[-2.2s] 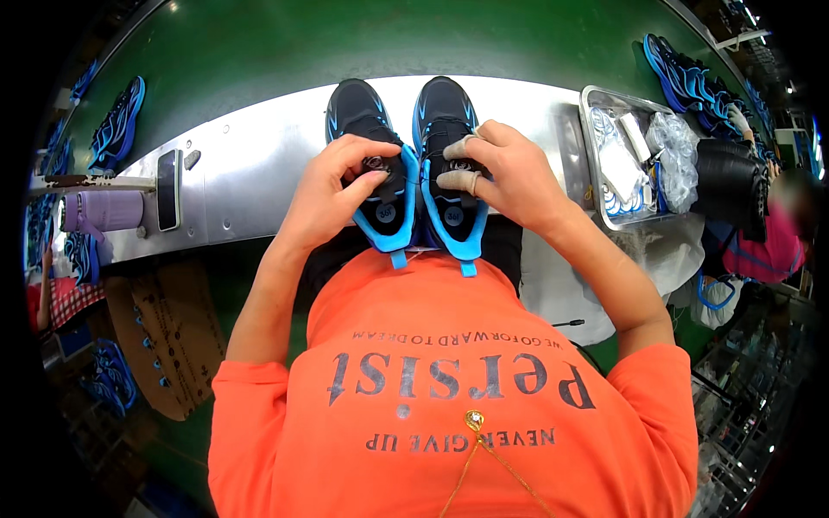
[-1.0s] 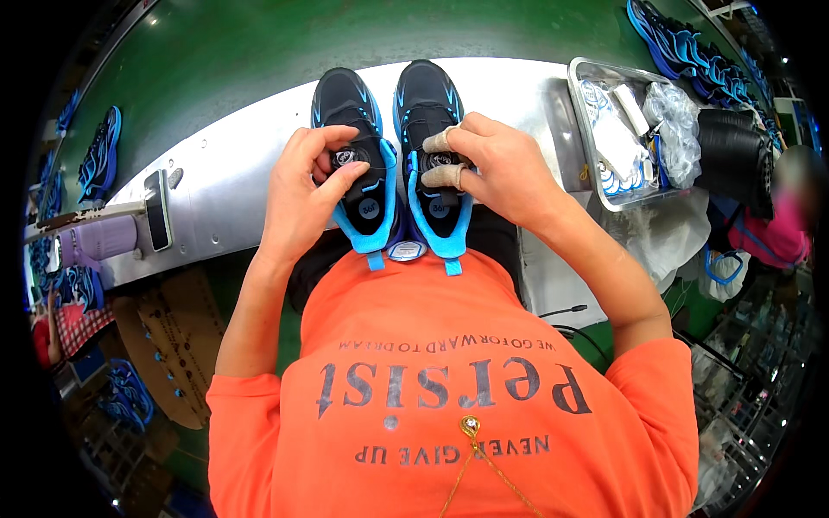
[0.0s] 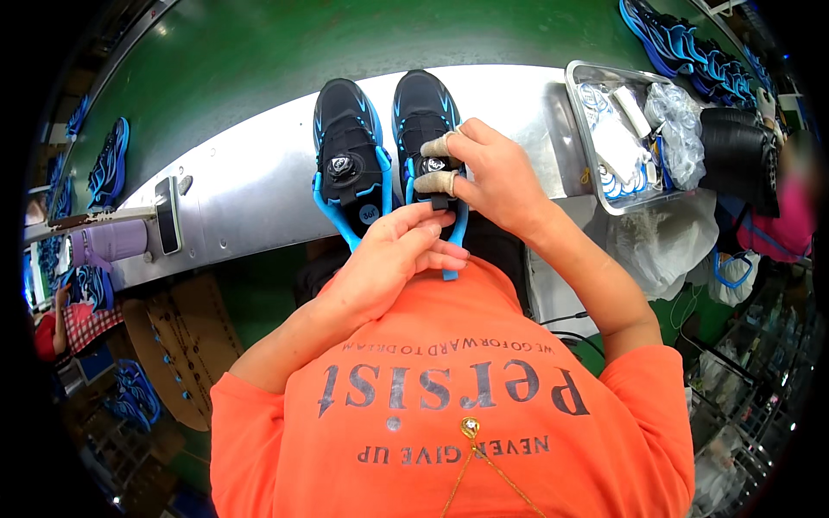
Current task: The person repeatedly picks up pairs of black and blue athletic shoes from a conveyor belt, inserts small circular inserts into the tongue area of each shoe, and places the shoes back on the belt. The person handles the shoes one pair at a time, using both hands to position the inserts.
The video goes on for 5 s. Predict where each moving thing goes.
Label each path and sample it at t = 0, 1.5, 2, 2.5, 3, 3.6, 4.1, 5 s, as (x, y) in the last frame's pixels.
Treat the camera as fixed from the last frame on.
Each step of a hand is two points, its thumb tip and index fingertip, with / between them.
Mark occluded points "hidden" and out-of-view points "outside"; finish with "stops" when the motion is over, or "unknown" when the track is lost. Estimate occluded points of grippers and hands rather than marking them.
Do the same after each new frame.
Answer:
left hand: (432, 223)/(439, 207) (445, 174)/(423, 155) (356, 145)/(349, 141) (365, 173)/(367, 142) (354, 171)/(358, 140) (360, 167)/(346, 138) (357, 173)/(338, 151) (339, 194)/(358, 173)
right hand: (432, 188)/(428, 156) (421, 196)/(421, 134) (428, 188)/(416, 147) (443, 164)/(437, 130) (451, 150)/(440, 132) (454, 145)/(443, 129) (458, 130)/(446, 120) (360, 115)/(352, 95)

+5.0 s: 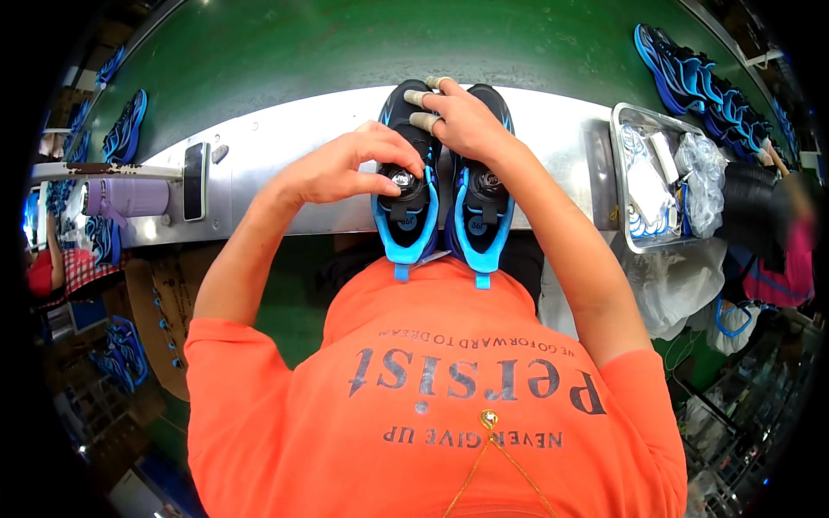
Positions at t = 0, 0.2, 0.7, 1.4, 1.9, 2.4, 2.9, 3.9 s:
pair of black and blue athletic shoes: (446, 175) (444, 169) (425, 129) (291, 38) stops
pair of black and blue athletic shoes: (667, 67) (667, 67) (667, 67) (667, 67) (655, 42) (500, 67) (444, 163) (444, 167)
left hand: (392, 194)/(413, 176) (367, 197)/(383, 175) (407, 117)/(409, 123) (409, 155)/(414, 124) (418, 172)/(421, 134) (431, 133)/(398, 85) (410, 163)/(417, 122) (429, 195)/(429, 157)
right hand: (417, 119)/(411, 98) (441, 86)/(441, 70) (546, 119)/(533, 111) (701, 84)/(705, 85) (676, 93)/(685, 91) (537, 95)/(542, 100) (497, 151)/(480, 108) (492, 213)/(475, 180)

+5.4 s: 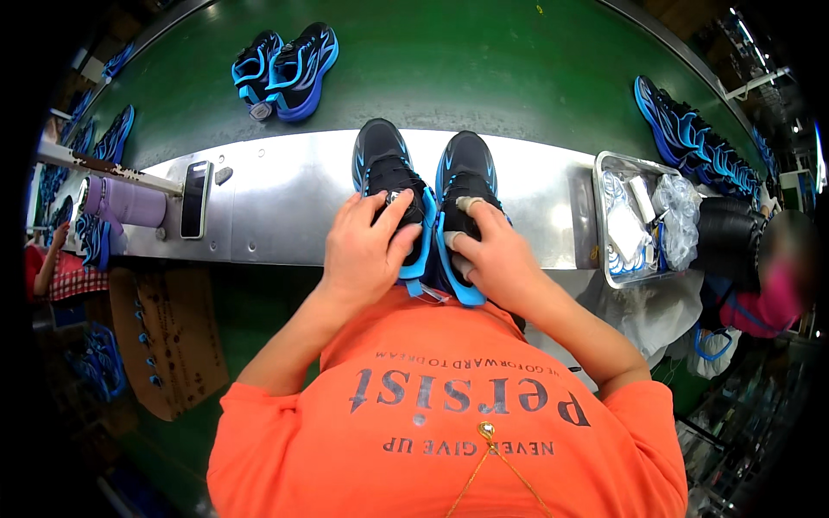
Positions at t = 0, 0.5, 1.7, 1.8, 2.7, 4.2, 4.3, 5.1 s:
left hand: (405, 224)/(410, 193) (417, 201)/(406, 187) (410, 210)/(417, 178) (404, 206)/(412, 176) (469, 268)/(470, 255) (473, 241)/(484, 243) (473, 240)/(485, 242) (413, 200)/(410, 172)
right hand: (465, 259)/(450, 235) (468, 228)/(464, 202) (455, 225)/(456, 201) (457, 223)/(457, 200) (472, 223)/(468, 196) (476, 231)/(464, 207) (472, 226)/(464, 204) (476, 213)/(471, 192)

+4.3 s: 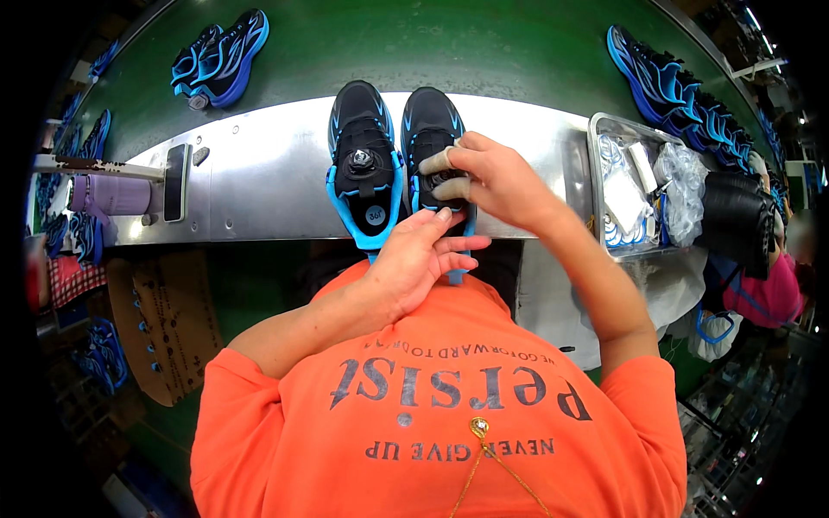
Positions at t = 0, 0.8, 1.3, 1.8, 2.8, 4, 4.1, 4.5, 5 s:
pair of black and blue athletic shoes: (402, 171) (404, 173) (409, 174) (410, 174) (404, 175) (400, 175) (401, 175) (412, 147) (329, 29)
left hand: (446, 207)/(461, 209) (378, 166)/(374, 136) (382, 182)/(386, 147) (386, 177)/(384, 139) (354, 216)/(374, 220) (366, 219)/(384, 219) (379, 225)/(392, 217) (431, 184)/(422, 179) (386, 71)/(377, 77)
right hand: (445, 192)/(435, 168) (448, 178)/(443, 155) (469, 164)/(458, 155) (467, 168)/(458, 159) (406, 171)/(382, 145) (360, 184)/(362, 166) (366, 175)/(364, 154) (499, 141)/(491, 138) (547, 149)/(537, 149)

